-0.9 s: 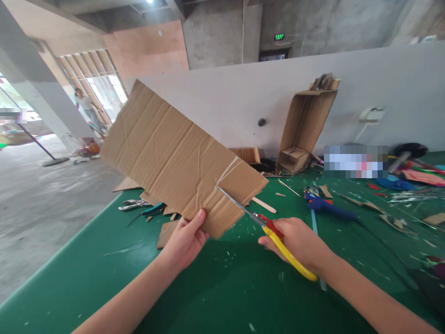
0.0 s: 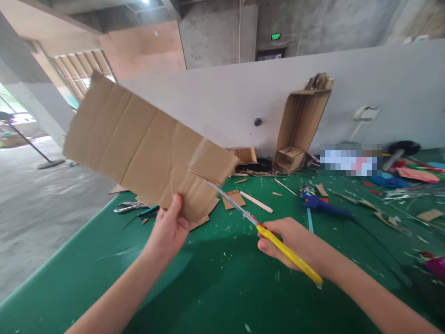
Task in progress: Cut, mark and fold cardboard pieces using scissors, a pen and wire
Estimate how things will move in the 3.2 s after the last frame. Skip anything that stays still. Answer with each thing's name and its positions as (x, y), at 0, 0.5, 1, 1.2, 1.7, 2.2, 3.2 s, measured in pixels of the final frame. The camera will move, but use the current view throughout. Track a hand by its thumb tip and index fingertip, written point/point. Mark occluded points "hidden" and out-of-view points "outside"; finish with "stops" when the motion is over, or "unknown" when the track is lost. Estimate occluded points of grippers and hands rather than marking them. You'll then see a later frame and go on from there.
marked brown cardboard sheet: (147, 148) (230, 211) (255, 189) (249, 198) (217, 123) (229, 117) (248, 112)
scissors with yellow and red handles: (263, 229) (296, 204) (312, 210) (309, 206) (284, 209) (273, 216) (270, 218)
left hand: (176, 193)/(173, 185) (195, 222)/(201, 210) (189, 250)/(224, 224) (245, 254)/(246, 230) (208, 171)/(203, 158) (207, 171)/(207, 165) (215, 179)/(214, 172)
right hand: (255, 245)/(272, 250) (283, 207)/(268, 216) (282, 200)/(277, 195) (276, 204)/(273, 198) (272, 214)/(275, 220) (263, 225)/(267, 227) (261, 231)/(260, 230)

